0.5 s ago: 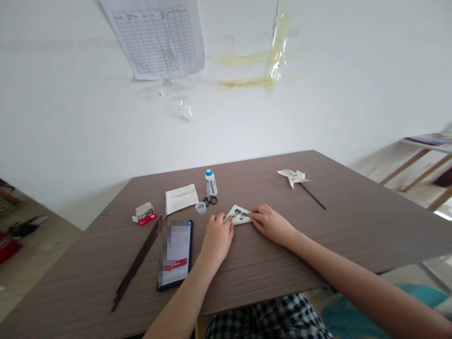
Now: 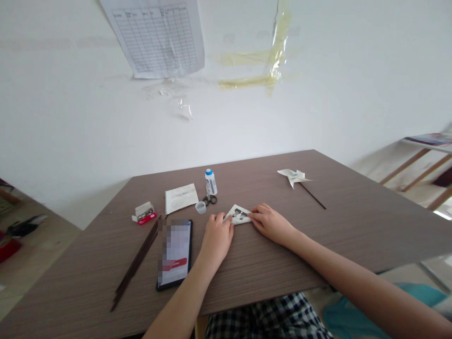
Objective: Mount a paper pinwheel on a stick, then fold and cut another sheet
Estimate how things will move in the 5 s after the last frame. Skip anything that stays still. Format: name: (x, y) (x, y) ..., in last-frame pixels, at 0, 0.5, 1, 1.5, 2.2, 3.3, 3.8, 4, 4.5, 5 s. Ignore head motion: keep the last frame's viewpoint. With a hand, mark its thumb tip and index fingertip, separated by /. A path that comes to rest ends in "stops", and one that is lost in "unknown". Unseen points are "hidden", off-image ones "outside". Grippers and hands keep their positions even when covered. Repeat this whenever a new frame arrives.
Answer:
left hand: (229, 224)/(233, 218) (230, 220)/(233, 221) (229, 221)/(232, 219) (230, 221)/(231, 220) (229, 221)/(232, 220) (236, 222)/(232, 221) (227, 225)/(230, 219) (223, 227)/(230, 219) (208, 230)/(228, 221) (230, 223)/(229, 222)

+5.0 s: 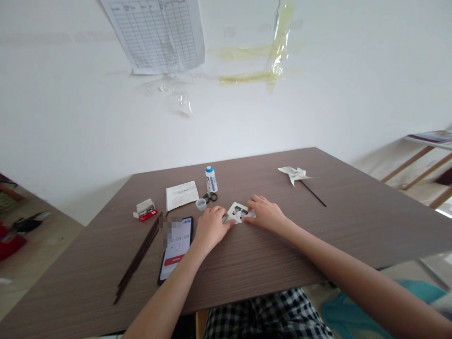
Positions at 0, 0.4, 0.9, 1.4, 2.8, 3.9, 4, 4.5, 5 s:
left hand: (230, 220)/(229, 219) (233, 221)/(231, 212) (233, 221)/(232, 211) (234, 221)/(232, 211) (227, 225)/(231, 213) (219, 223)/(230, 215) (223, 224)/(229, 216) (234, 223)/(231, 217) (238, 222)/(232, 215)
right hand: (243, 218)/(247, 213) (244, 218)/(248, 211) (262, 215)/(257, 209) (266, 212)/(255, 209) (255, 218)/(246, 208) (267, 212)/(250, 205) (266, 209)/(249, 205) (245, 219)/(244, 207) (243, 220)/(244, 206)

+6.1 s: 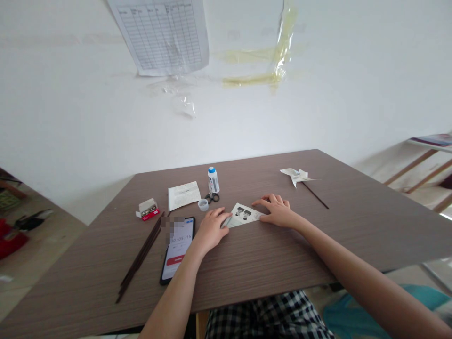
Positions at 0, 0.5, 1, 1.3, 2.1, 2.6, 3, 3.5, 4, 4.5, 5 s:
printed square paper sheet: (242, 216) (243, 215) (243, 215) (242, 215) (241, 213) (242, 213) (245, 214) (245, 213) (246, 213) (247, 216) (249, 228)
left hand: (224, 228)/(233, 216) (219, 229)/(231, 218) (215, 230)/(230, 219) (220, 227)/(230, 219) (223, 226)/(230, 213) (223, 225)/(230, 213) (225, 225)/(231, 213) (226, 225)/(231, 212) (225, 225)/(232, 212) (227, 221)/(232, 217) (229, 233)/(232, 219)
right hand: (260, 218)/(251, 206) (266, 217)/(252, 207) (271, 215)/(253, 209) (262, 212)/(253, 208) (257, 214)/(250, 208) (259, 215)/(251, 209) (259, 213)/(253, 209) (258, 211)/(254, 210) (259, 212)/(256, 211) (262, 212)/(261, 216) (264, 226)/(259, 221)

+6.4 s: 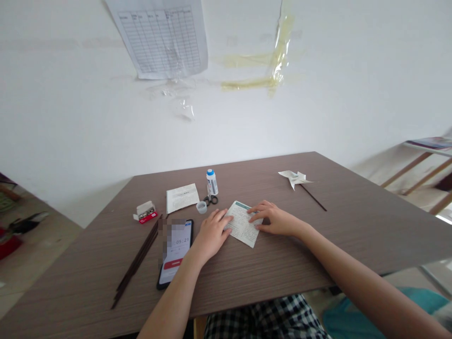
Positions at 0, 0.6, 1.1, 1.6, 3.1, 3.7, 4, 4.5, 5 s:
printed square paper sheet: (242, 223) (242, 224) (241, 220) stops
left hand: (227, 229)/(234, 219) (238, 243)/(238, 223) (236, 235)/(238, 223) (231, 222)/(233, 228) (227, 223)/(235, 221) (227, 224)/(234, 221) (226, 224)/(234, 221) (234, 226)/(233, 223) (238, 226)/(232, 222)
right hand: (256, 229)/(248, 226) (257, 239)/(248, 227) (253, 228)/(253, 230) (254, 213)/(254, 217) (254, 220)/(249, 224) (254, 221)/(250, 225) (254, 222)/(250, 225) (249, 223)/(248, 222) (244, 226)/(246, 219)

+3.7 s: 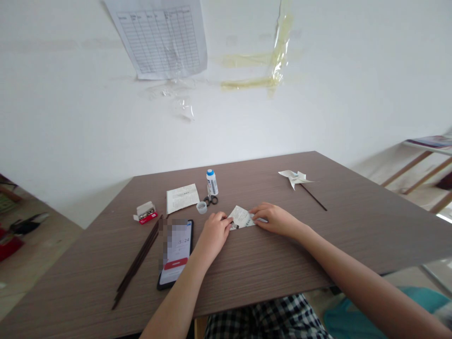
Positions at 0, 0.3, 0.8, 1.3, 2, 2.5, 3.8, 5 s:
left hand: (227, 224)/(235, 221) (227, 224)/(234, 221) (235, 226)/(233, 223) (239, 225)/(232, 222) (224, 230)/(230, 224) (216, 233)/(230, 223) (237, 228)/(231, 221) (225, 231)/(228, 222)
right hand: (254, 221)/(250, 225) (254, 222)/(250, 225) (249, 223)/(249, 222) (244, 226)/(246, 218) (257, 224)/(248, 212) (264, 223)/(249, 216) (247, 224)/(250, 216) (260, 223)/(254, 213)

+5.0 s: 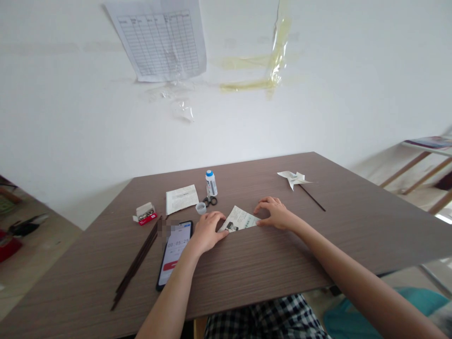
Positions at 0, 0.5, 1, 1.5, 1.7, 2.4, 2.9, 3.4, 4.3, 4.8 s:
printed square paper sheet: (239, 219) (240, 219) (241, 220) (240, 216) (241, 216) (241, 216) (241, 216) (241, 216) (239, 220) (243, 232)
left hand: (223, 232)/(227, 223) (219, 232)/(228, 222) (216, 229)/(228, 222) (220, 225)/(227, 222) (220, 226)/(227, 222) (221, 225)/(227, 222) (220, 225)/(227, 218) (220, 225)/(228, 215) (221, 221)/(229, 217) (226, 233)/(236, 221)
right hand: (258, 224)/(253, 214) (260, 224)/(253, 215) (262, 222)/(253, 215) (259, 221)/(251, 213) (263, 221)/(252, 214) (267, 218)/(249, 213) (254, 225)/(247, 212) (256, 224)/(248, 212) (249, 225)/(254, 230) (252, 228)/(246, 224)

